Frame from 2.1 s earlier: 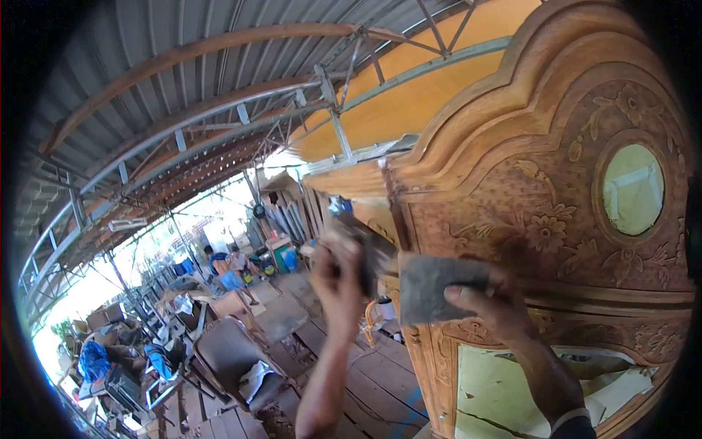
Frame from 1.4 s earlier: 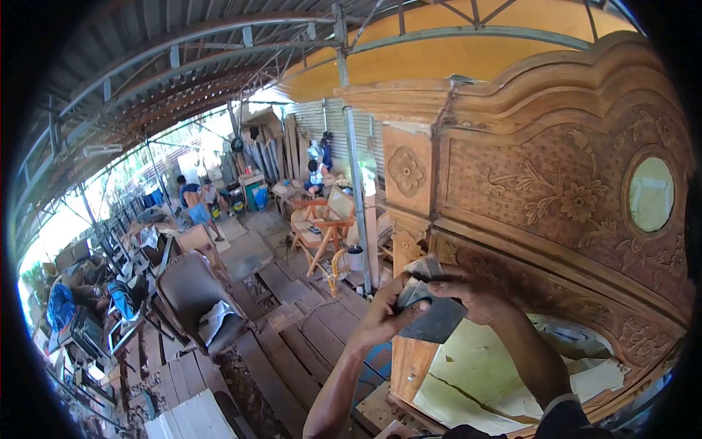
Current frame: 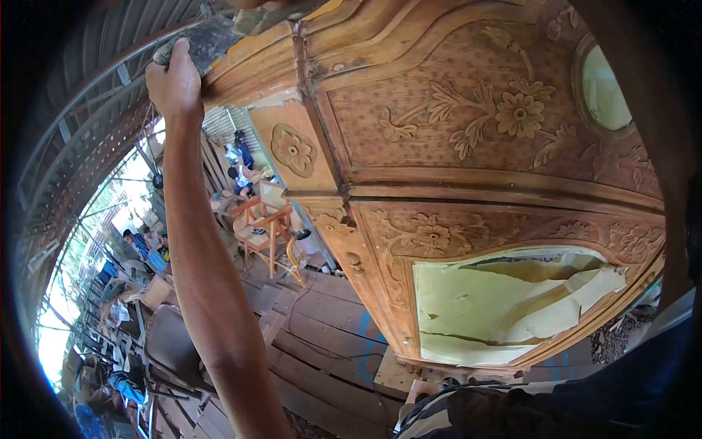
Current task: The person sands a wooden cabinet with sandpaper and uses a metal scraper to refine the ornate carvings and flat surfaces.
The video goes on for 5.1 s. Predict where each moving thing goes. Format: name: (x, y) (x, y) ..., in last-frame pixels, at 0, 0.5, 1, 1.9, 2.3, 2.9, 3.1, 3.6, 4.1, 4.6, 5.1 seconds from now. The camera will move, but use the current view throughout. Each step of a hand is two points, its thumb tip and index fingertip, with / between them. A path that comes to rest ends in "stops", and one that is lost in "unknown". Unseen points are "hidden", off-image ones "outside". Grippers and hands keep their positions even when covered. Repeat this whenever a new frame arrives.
folded gray sandpaper: (274, 14) (274, 12) (294, 3) (317, 51) (315, 99) (306, 69) (300, 86) (279, 76) (294, 74) (298, 106) (286, 68)
left hand: (181, 38)/(185, 46) (181, 40)/(177, 50) (183, 38)/(180, 50) (188, 38)/(182, 50) (188, 40)/(180, 52) (187, 41)/(182, 49) (184, 42)/(188, 49) (185, 41)/(193, 48) (199, 36)/(197, 42) (188, 42)/(189, 45) (187, 40)/(187, 43)
right hand: (253, 20)/(288, 24) (251, 22)/(274, 27) (247, 16)/(264, 24) (345, 31)/(322, 26) (347, 149)/(334, 143) (317, 114)/(336, 64) (310, 117)/(317, 63) (306, 115)/(314, 52) (308, 103)/(322, 41) (310, 130)/(313, 70) (313, 108)/(316, 50)

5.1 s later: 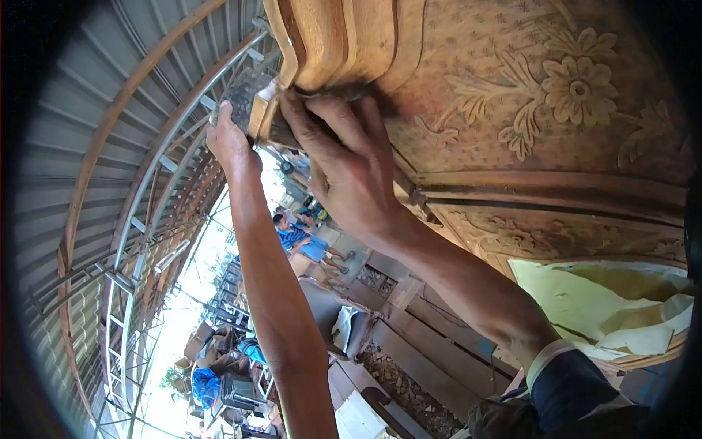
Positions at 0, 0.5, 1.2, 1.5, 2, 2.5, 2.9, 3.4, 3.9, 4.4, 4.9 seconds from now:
folded gray sandpaper: (285, 131) (288, 165) (326, 133) (321, 126) (312, 126) (285, 121) (305, 129) (290, 124) (359, 163) (377, 177) (399, 260)
right hand: (336, 146)/(298, 104) (325, 178)/(293, 137) (349, 154)/(327, 113) (349, 149)/(322, 107) (343, 150)/(313, 110) (335, 144)/(294, 103) (337, 147)/(306, 113) (315, 156)/(280, 118) (350, 145)/(336, 141) (364, 159)/(331, 137) (399, 272)/(395, 243)

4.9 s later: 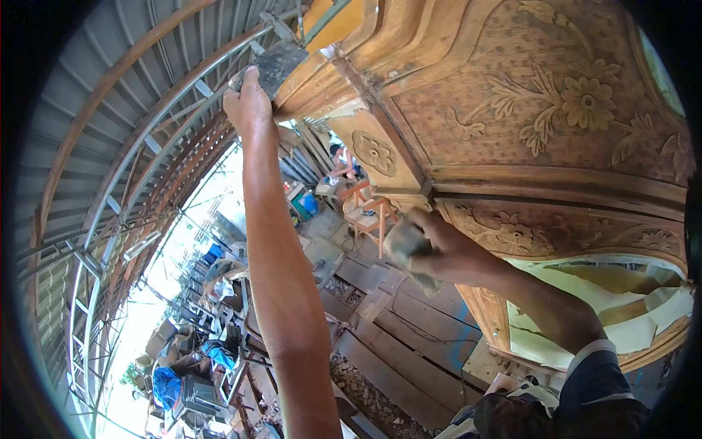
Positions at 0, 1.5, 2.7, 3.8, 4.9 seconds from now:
folded gray sandpaper: (408, 248) (342, 89) (349, 81) (352, 95) (383, 115)
right hand: (408, 260)/(405, 232) (364, 105)/(349, 66) (361, 106)/(352, 72) (368, 119)/(358, 85) (382, 109)/(373, 93)

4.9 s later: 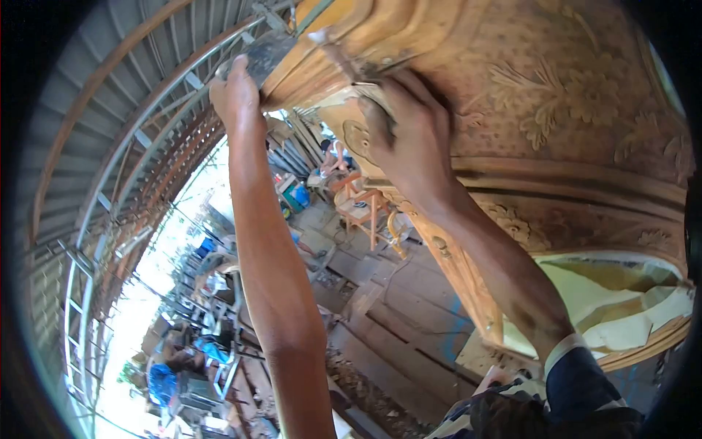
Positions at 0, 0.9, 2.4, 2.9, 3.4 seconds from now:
folded gray sandpaper: (374, 102) (361, 85) (381, 113) (377, 96) (373, 113)
right hand: (373, 96)/(364, 79) (347, 66)/(354, 62) (357, 80)/(368, 75) (349, 67)/(364, 50) (352, 76)/(362, 64)

